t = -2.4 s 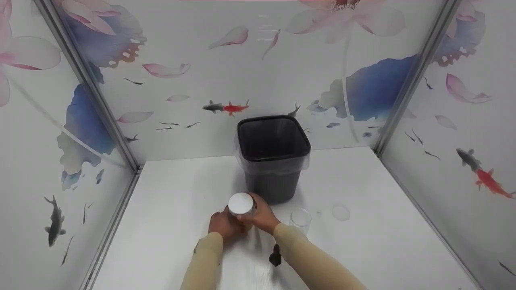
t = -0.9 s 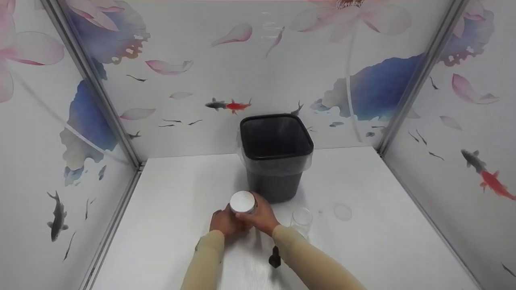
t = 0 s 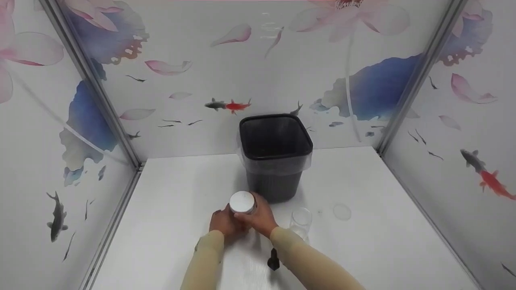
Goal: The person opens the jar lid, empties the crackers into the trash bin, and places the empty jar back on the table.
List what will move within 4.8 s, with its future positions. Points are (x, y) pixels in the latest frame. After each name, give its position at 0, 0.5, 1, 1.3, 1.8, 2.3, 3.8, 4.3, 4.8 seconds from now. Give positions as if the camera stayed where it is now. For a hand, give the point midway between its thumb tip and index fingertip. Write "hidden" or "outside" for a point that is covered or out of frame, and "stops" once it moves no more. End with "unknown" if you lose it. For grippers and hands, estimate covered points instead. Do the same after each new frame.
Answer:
round silver jar lid: (242, 202) (241, 202) (242, 202) (242, 202) (241, 200) (247, 197) (261, 237) stops
right hand: (247, 203) (247, 202) (248, 202) (248, 203) (247, 201) (253, 199) (267, 238) stops

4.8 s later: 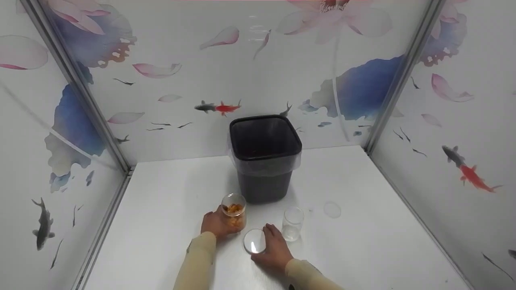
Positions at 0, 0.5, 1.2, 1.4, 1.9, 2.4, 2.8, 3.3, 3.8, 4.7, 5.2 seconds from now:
clear plastic jar: (234, 212) (234, 212) (235, 212) (234, 211) (234, 211) (234, 211) (221, 205) (197, 160) (222, 137) (239, 136) (244, 135)
bunch of orange crackers: (234, 214) (234, 214) (235, 214) (234, 214) (234, 214) (234, 214) (222, 209) (196, 165) (214, 143) (241, 140) (247, 146)
left hand: (238, 219) (238, 219) (238, 218) (238, 219) (238, 218) (238, 218) (227, 210) (202, 168) (220, 144) (233, 136) (238, 133)
right hand: (262, 241) (260, 238) (303, 152) (307, 146) (293, 147) stops

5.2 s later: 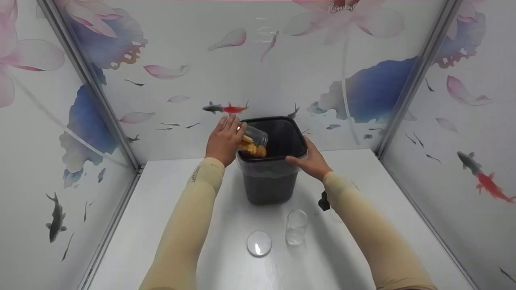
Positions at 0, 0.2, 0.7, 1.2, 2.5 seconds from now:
clear plastic jar: (249, 137) (251, 137) (254, 137) (246, 132) (225, 209)
left hand: (243, 135) (246, 132) (251, 128) (240, 129) (230, 214)

